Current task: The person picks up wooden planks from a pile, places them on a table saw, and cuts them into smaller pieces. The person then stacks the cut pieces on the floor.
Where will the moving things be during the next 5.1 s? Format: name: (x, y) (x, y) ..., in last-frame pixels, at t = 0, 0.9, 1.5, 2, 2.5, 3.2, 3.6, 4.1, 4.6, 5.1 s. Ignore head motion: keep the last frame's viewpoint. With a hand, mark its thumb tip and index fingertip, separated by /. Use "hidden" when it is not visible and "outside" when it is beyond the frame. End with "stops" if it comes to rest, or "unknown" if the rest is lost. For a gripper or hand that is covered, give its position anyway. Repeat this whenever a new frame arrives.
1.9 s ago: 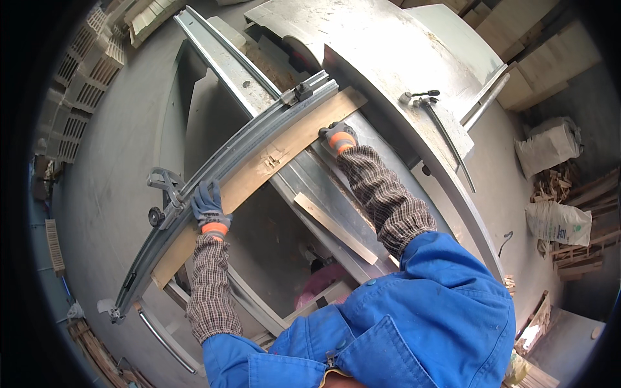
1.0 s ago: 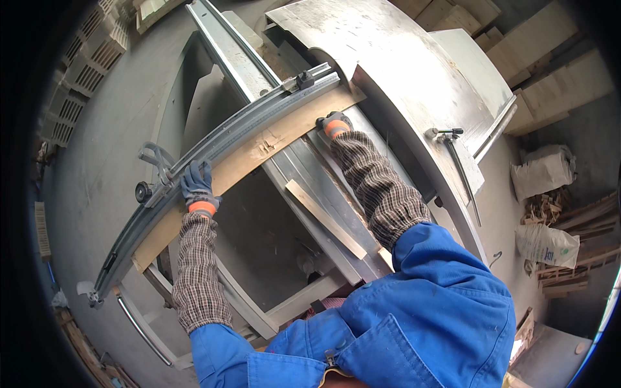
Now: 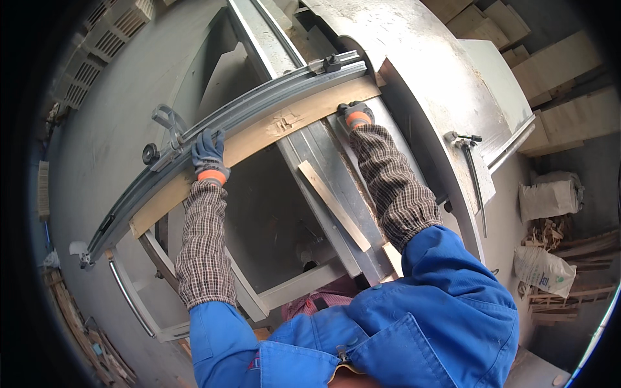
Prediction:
long knotty wooden plank: (247, 141) (225, 165) (83, 206) (249, 153) (262, 153) (263, 140) (261, 140) (263, 139) (257, 138) (253, 133)
narrow wooden push stick: hidden (373, 174) (373, 174) (336, 141) hidden hidden hidden hidden hidden hidden
left hand: (226, 168)/(220, 129) (208, 183)/(208, 181) unknown
right hand: (340, 106)/(348, 109) (358, 123)/(359, 124) (388, 158)/(386, 157) (339, 161)/(337, 164) (349, 119)/(345, 131) (353, 117)/(364, 124) (348, 114)/(356, 118) (347, 110)/(355, 114) (346, 106)/(353, 111) (340, 100)/(348, 104)

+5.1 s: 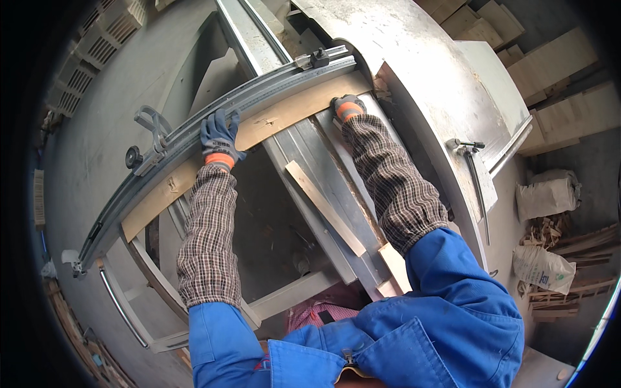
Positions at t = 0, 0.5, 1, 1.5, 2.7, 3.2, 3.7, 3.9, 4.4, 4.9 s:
long knotty wooden plank: (242, 136) (242, 134) (223, 148) stops
narrow wooden push stick: hidden (350, 140) (358, 151) (361, 177) (380, 62) (372, 28) (344, 23) (358, 25) (389, 36) (419, 54)
small knotty wood offcut: hidden hidden hidden hidden hidden (351, 38) (353, 39) (353, 39) (371, 45) (432, 36)
small wood offcut: (382, 89) (382, 89) (382, 89) (382, 89) (382, 89) (382, 89) (382, 89) (382, 89) (382, 89) (402, 55)
left hand: (242, 154)/(236, 110) (241, 151)/(236, 109) (214, 167)/(212, 148) (211, 236)/(197, 219) (221, 269)/(197, 262) unknown
right hand: (332, 101)/(340, 104) (368, 160)/(375, 147) (392, 192)/(406, 180) (388, 212)/(393, 207) (397, 78)/(400, 73) (397, 37)/(395, 32) (377, 21)/(370, 17) (391, 22)/(385, 19) (420, 40)/(417, 37) (447, 59)/(444, 53)

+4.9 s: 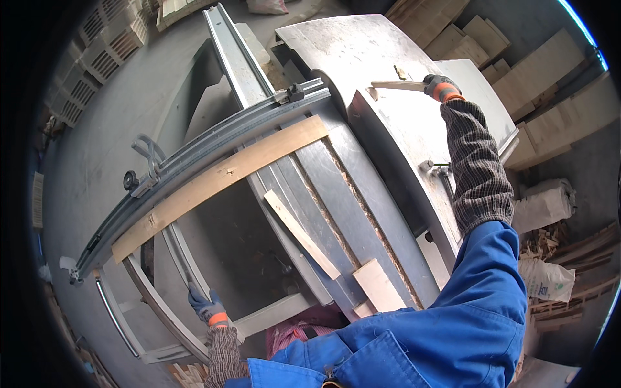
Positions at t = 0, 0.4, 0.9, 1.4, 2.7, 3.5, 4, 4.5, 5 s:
long knotty wooden plank: (215, 178) (215, 178) (215, 178) (215, 178) (177, 215) (272, 238) (382, 248) (405, 247) (401, 227)
narrow wooden push stick: (399, 85) (424, 104) (387, 218) (378, 258) (379, 285) stops
metal sliding saw carriage with crosscut fence: (267, 180) (265, 181) (266, 179) (268, 175) (261, 165) stops
small knotty wood offcut: (401, 72) (376, 38) stops
small wood offcut: (373, 93) (400, 104) (415, 67) stops
left hand: (210, 291)/(189, 283) (210, 290)/(189, 283) (214, 285)/(190, 278) (207, 276)/(187, 273) (140, 248)/(140, 242) (162, 263)/(164, 250) (325, 229)/(324, 224) (389, 223)/(373, 207) (391, 219)/(387, 203)
right hand: (426, 89)/(424, 83) (444, 116)/(446, 109) (425, 246)/(420, 242) (406, 288)/(405, 290) (398, 295)/(397, 287) (465, 301)/(470, 290) (464, 331)/(464, 328) (453, 343)/(453, 343) (449, 330)/(451, 329)

